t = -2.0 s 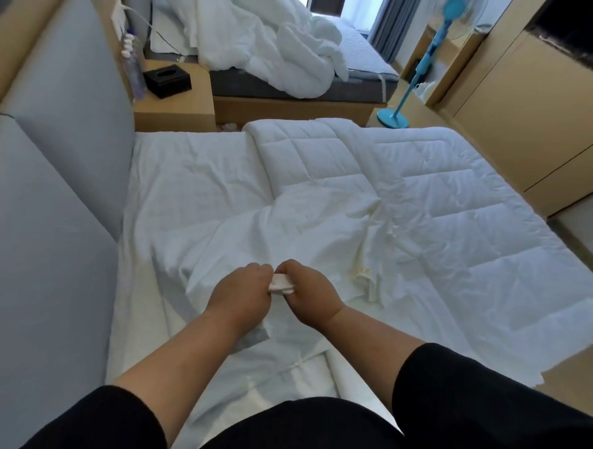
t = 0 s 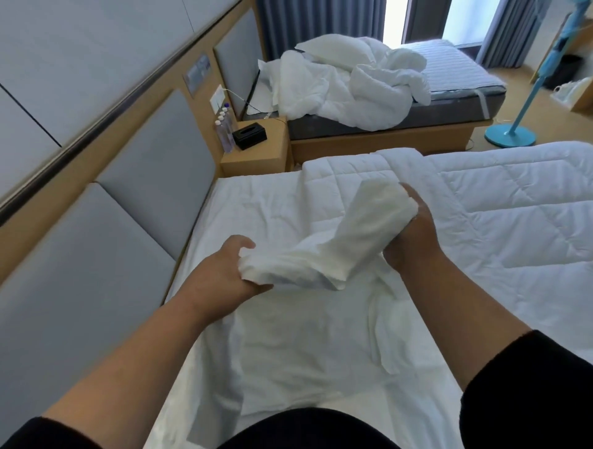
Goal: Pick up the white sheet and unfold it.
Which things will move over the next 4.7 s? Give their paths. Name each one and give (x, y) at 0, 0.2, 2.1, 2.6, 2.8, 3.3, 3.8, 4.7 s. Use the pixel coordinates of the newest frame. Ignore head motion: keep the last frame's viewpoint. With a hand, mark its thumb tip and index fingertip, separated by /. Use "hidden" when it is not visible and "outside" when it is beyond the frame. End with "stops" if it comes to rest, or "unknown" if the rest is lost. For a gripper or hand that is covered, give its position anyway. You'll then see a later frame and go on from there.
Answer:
white sheet: (310, 310) (298, 316) hidden hidden (195, 320) (217, 281) (228, 228) (272, 361)
left hand: (275, 277)/(254, 245) (301, 266)/(297, 228) unknown

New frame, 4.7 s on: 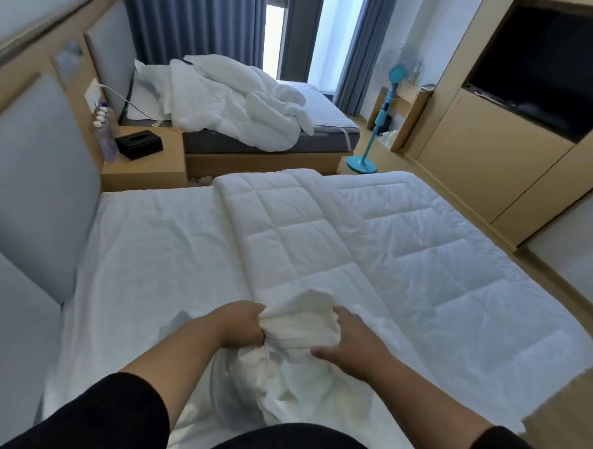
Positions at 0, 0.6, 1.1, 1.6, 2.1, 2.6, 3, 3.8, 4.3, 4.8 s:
white sheet: (296, 370) (253, 342) (277, 339) (273, 308) (281, 348) (267, 367) (252, 296) (252, 404) (283, 386) (271, 371)
left hand: (261, 342)/(269, 331) (246, 331)/(270, 390) (158, 274)/(165, 270) (196, 210)/(187, 198) (230, 296)/(250, 290) (141, 336)/(158, 321) (99, 164)/(59, 142) outside (239, 359)/(244, 366) (225, 274)/(208, 299)
right hand: (308, 348)/(333, 309) (271, 269)/(278, 273) (322, 289)/(311, 277) (329, 317)/(305, 289) (275, 307)/(252, 271) (322, 356)/(277, 338) (337, 280)/(306, 242) (305, 355)/(302, 338) (301, 325)/(303, 337) (282, 369)/(276, 300)

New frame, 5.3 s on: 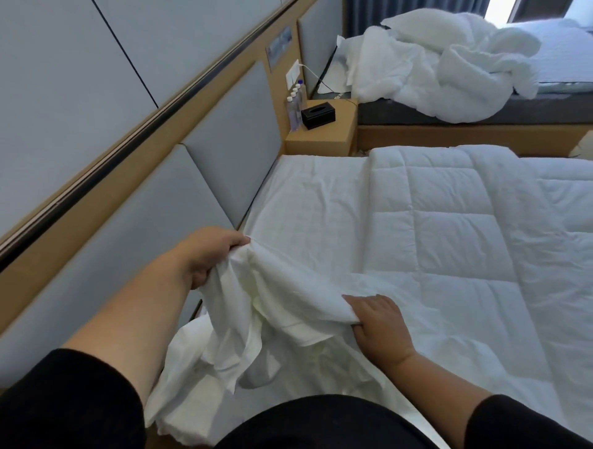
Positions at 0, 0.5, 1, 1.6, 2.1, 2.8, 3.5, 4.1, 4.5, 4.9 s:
white sheet: (283, 329) (318, 339) (269, 311) (266, 288) (264, 299) (269, 308) (298, 288) (287, 269) (310, 309) (306, 332)
left hand: (248, 241)/(251, 253) (329, 280)/(330, 263) (230, 246)/(237, 247) (202, 181)/(213, 179) (228, 203)/(214, 220) (258, 248)/(254, 262) (206, 338)/(217, 336) (311, 341)/(320, 310) (309, 330)/(308, 336) (303, 314)/(296, 316)
right hand: (355, 317)/(342, 295) (307, 254)/(323, 256) (383, 325)/(381, 333) (425, 301)/(412, 309) (385, 272)/(362, 281) (344, 223)/(338, 237) (480, 170)/(488, 183) (297, 199)/(298, 196) (378, 271)/(401, 291) (389, 296)/(392, 295)

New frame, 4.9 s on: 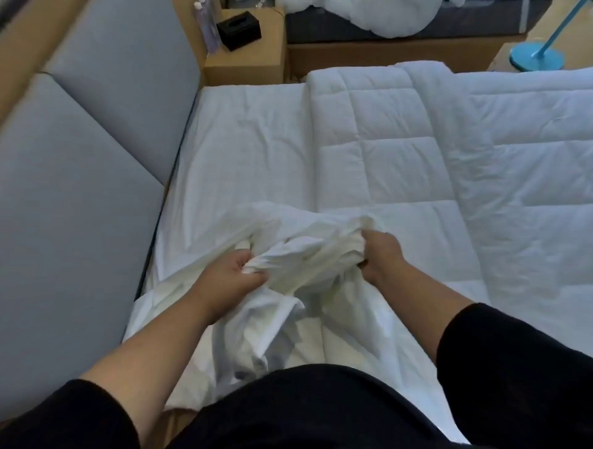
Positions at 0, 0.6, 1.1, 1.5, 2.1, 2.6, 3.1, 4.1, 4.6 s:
white sheet: (273, 292) (305, 285) (324, 281) (356, 260) (372, 267) (382, 266) (362, 271) (309, 321) (300, 360)
left hand: (267, 275)/(259, 280) (251, 319)/(245, 305) (311, 337)/(310, 320) (345, 311)/(341, 301) (345, 297)/(338, 289) (341, 284)/(324, 273) (331, 283)/(334, 298) (295, 309)/(295, 323) (256, 402)/(256, 406)
right hand: (353, 235)/(354, 232) (400, 213)/(422, 218) (368, 303)/(375, 309) (514, 186)/(504, 184) (458, 301)/(468, 304) (552, 198)/(535, 198) (426, 277)/(442, 288) (404, 335)/(390, 329) outside

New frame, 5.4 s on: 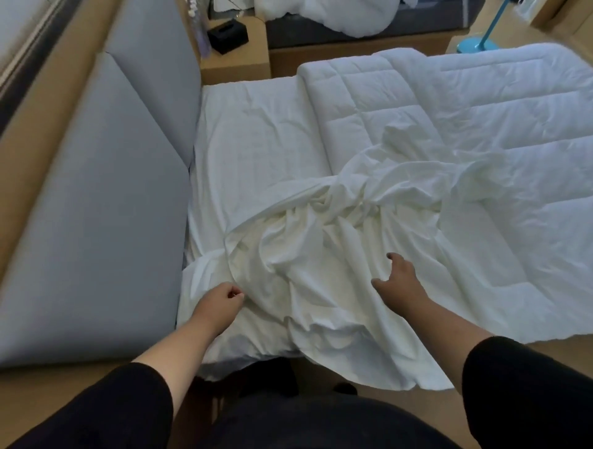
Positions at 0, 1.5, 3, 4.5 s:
white sheet: (338, 259) (284, 199) (261, 169) (265, 200)
left hand: (241, 293)/(243, 299) (248, 221)/(239, 210) (210, 182)/(208, 191) (183, 152)/(189, 149)
right hand: (375, 280)/(388, 255) (249, 93)/(243, 98) (255, 55)/(271, 46) (302, 130)/(308, 133)

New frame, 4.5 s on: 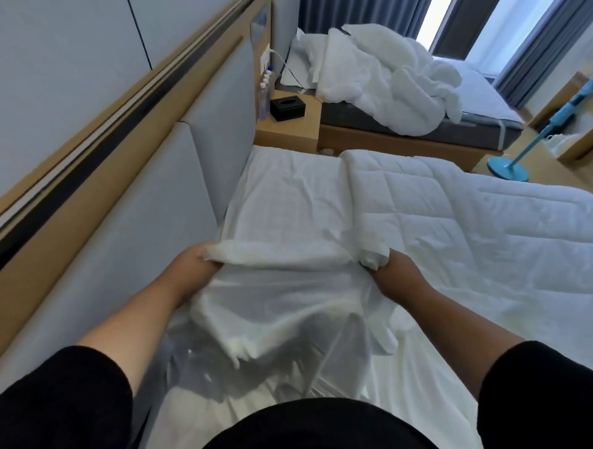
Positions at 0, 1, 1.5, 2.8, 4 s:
white sheet: (301, 319) (320, 321) (305, 297) (289, 292) (276, 317)
left hand: (234, 256)/(241, 253) (240, 343)/(222, 318) (224, 243)/(215, 252) (245, 401)/(237, 355) (70, 425)/(97, 441)
right hand: (361, 260)/(363, 261) (382, 313)/(383, 299) (362, 247)/(368, 253) (255, 299)/(243, 309) (261, 375)/(243, 400)

